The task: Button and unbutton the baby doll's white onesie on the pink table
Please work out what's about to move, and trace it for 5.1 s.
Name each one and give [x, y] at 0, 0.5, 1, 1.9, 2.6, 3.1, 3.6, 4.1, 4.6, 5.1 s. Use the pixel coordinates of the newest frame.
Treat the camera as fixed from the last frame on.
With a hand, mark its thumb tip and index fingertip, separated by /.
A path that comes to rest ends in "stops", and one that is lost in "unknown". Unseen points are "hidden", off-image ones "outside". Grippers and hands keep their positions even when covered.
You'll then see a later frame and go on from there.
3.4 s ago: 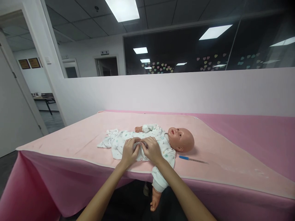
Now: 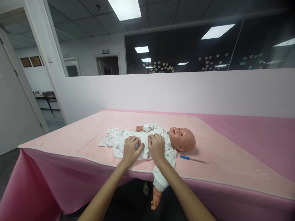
thermometer with blue end: [192, 160] [192, 160] [192, 160] [204, 158] [196, 121] [183, 141] [195, 127] [205, 116] [188, 125] [185, 153]
right hand: [150, 138]/[148, 138] [200, 141]/[199, 137] [197, 156]/[195, 159] [197, 155]/[197, 162] [187, 118]/[179, 134] [184, 123]/[186, 138] unknown

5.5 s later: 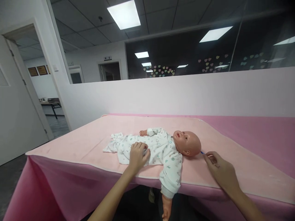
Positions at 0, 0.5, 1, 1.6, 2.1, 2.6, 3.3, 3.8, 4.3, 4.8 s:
thermometer with blue end: [207, 157] [200, 164] stops
left hand: [148, 149]/[148, 150] [147, 150]/[147, 150] [163, 138]/[166, 138] [166, 142]/[167, 142] [166, 142]/[167, 141] [166, 143]/[168, 141] [165, 142]/[167, 141] [166, 142]/[167, 141] [165, 141]/[165, 141] [164, 144]/[165, 145]
right hand: [205, 155]/[206, 156] [204, 163]/[196, 158] [168, 140]/[162, 138] [170, 144]/[164, 140] [170, 142]/[165, 139] [170, 143]/[164, 142] [169, 143]/[164, 141] [170, 143]/[165, 141] [169, 142]/[165, 140] [172, 143]/[167, 139]

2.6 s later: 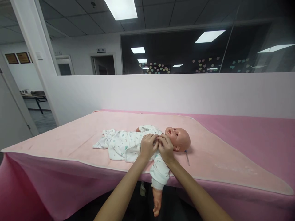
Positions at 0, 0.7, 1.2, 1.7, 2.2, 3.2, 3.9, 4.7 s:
left hand: [158, 140]/[160, 138] [157, 139]/[158, 139] [157, 140]/[158, 139] [156, 138]/[157, 138] [155, 141]/[156, 142] [146, 143]/[148, 139] stops
right hand: [161, 141]/[156, 139] [161, 140]/[156, 138] [161, 140]/[157, 138] [160, 139]/[156, 137] [163, 140]/[158, 136] [151, 142]/[147, 140] [152, 142]/[149, 143] [152, 142]/[150, 143]

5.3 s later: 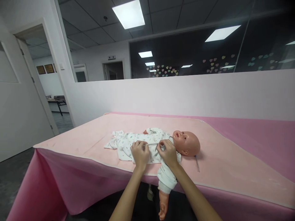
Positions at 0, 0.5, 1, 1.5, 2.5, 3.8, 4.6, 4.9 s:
thermometer with blue end: [197, 163] [197, 163] [197, 163] [197, 163] [197, 163] hidden [207, 159] [194, 146]
left hand: [145, 146]/[148, 146] [144, 145]/[147, 145] [146, 147]/[148, 147] [147, 146]/[148, 146] [148, 145]/[149, 146] [159, 140]/[164, 137] [168, 141]/[166, 140] [157, 131]/[156, 135]
right hand: [160, 145]/[160, 147] [160, 144]/[159, 146] [160, 144]/[159, 146] [160, 144]/[159, 146] [160, 144]/[159, 146] [197, 157]/[202, 152] [217, 166]/[216, 168] [204, 150]/[199, 150]

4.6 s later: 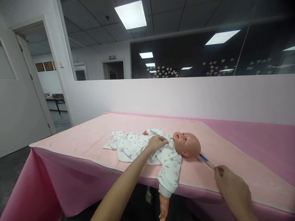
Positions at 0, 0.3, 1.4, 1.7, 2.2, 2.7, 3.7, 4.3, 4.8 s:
thermometer with blue end: [207, 161] [195, 148] hidden hidden hidden hidden hidden hidden hidden
left hand: [169, 143]/[167, 142] [158, 132]/[156, 136] [157, 131]/[156, 133] [157, 132]/[156, 134] [157, 132]/[158, 134] [155, 128]/[155, 134] [155, 136]/[154, 136] [158, 132]/[156, 134] [158, 133]/[154, 133]
right hand: [218, 169]/[217, 171] [206, 153]/[201, 152] [159, 137]/[160, 137] unknown

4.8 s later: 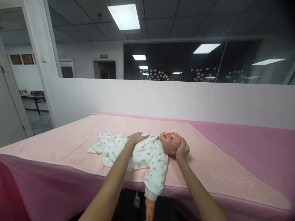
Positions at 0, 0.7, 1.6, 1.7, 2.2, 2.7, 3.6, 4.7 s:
right hand: [183, 138]/[178, 139] [180, 141]/[172, 138] stops

